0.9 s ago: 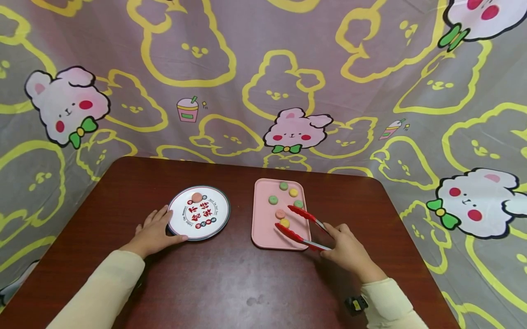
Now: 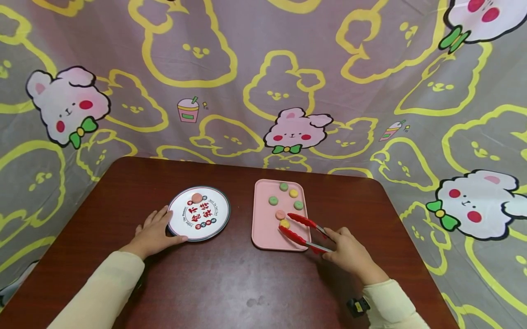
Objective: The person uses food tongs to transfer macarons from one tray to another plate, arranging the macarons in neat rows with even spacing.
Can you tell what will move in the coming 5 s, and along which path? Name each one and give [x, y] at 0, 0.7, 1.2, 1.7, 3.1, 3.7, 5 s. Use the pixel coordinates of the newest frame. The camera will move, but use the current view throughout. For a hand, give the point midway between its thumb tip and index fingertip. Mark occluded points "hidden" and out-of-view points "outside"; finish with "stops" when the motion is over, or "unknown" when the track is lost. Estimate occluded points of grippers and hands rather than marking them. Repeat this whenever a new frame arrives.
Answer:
red-tipped metal tongs: [310, 233] [311, 235] [310, 236] [310, 236] [313, 233] [313, 228] [304, 222]
yellow macaron: [284, 224] [284, 224] [284, 224] [284, 224] [286, 217] [287, 210] [279, 202]
right hand: [324, 243] [323, 244] [323, 245] [322, 246] [326, 243] [326, 238] [316, 232]

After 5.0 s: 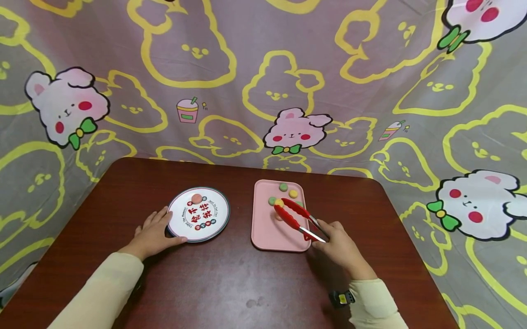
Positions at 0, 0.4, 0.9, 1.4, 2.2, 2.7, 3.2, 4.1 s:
red-tipped metal tongs: [304, 222] [300, 221] [294, 219] [287, 216] [276, 214] [271, 213] [264, 210] [256, 209]
yellow macaron: [278, 203] [274, 203] [268, 201] [261, 199] [249, 200] [243, 198] [237, 196] [229, 197]
right hand: [316, 232] [311, 231] [305, 228] [300, 224] [287, 224] [280, 222] [274, 219] [266, 217]

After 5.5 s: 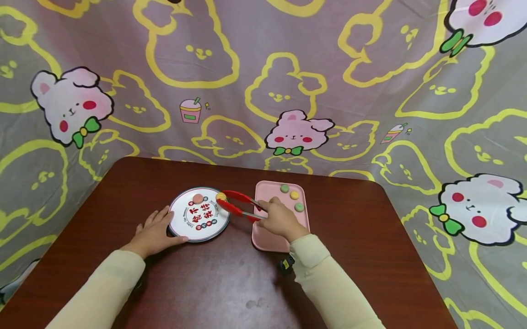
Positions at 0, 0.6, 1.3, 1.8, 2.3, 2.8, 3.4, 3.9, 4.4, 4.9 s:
red-tipped metal tongs: [247, 207] [243, 207] [241, 207] [239, 207] stops

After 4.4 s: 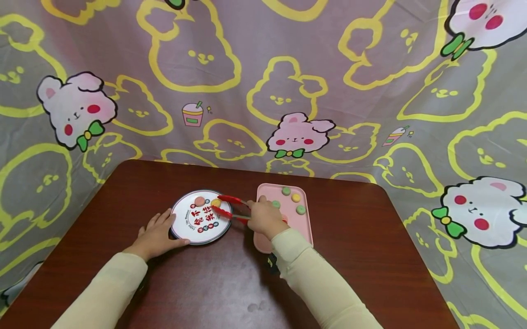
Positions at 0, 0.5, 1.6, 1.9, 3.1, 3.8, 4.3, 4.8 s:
red-tipped metal tongs: [238, 210] [238, 210] [241, 212] [244, 213] [262, 219] [275, 222] [285, 225] [290, 227]
right hand: [248, 214] [249, 215] [253, 216] [256, 218] [274, 225] [288, 229] [296, 233] [302, 235]

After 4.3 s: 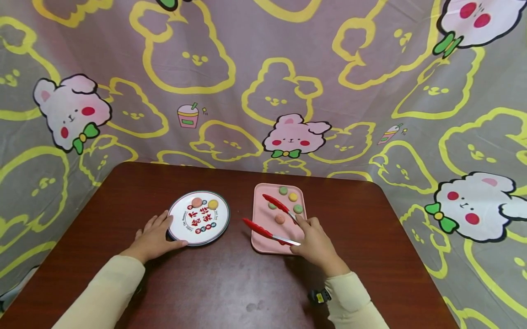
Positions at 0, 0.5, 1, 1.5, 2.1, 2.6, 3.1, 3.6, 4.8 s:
red-tipped metal tongs: [282, 224] [287, 226] [292, 225] [297, 227] [301, 230] stops
right hand: [293, 231] [299, 234] [303, 234] [309, 236] [311, 239] [313, 242] stops

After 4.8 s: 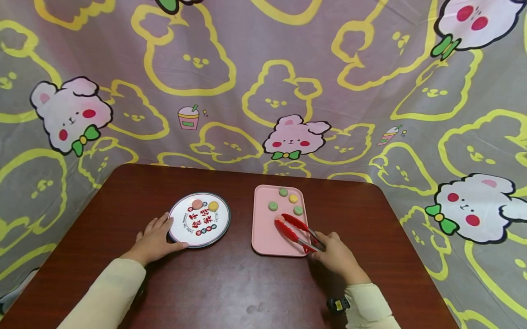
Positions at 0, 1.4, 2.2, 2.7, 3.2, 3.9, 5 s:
red-tipped metal tongs: [303, 235] [295, 225] [285, 218] [277, 215] [271, 212] [263, 207] [242, 210]
pink macaron: [279, 219] [271, 207] [260, 203] [251, 202] [244, 200] [236, 197] [215, 201]
right hand: [314, 245] [306, 235] [296, 226] [288, 222] [281, 219] [272, 215] [253, 216]

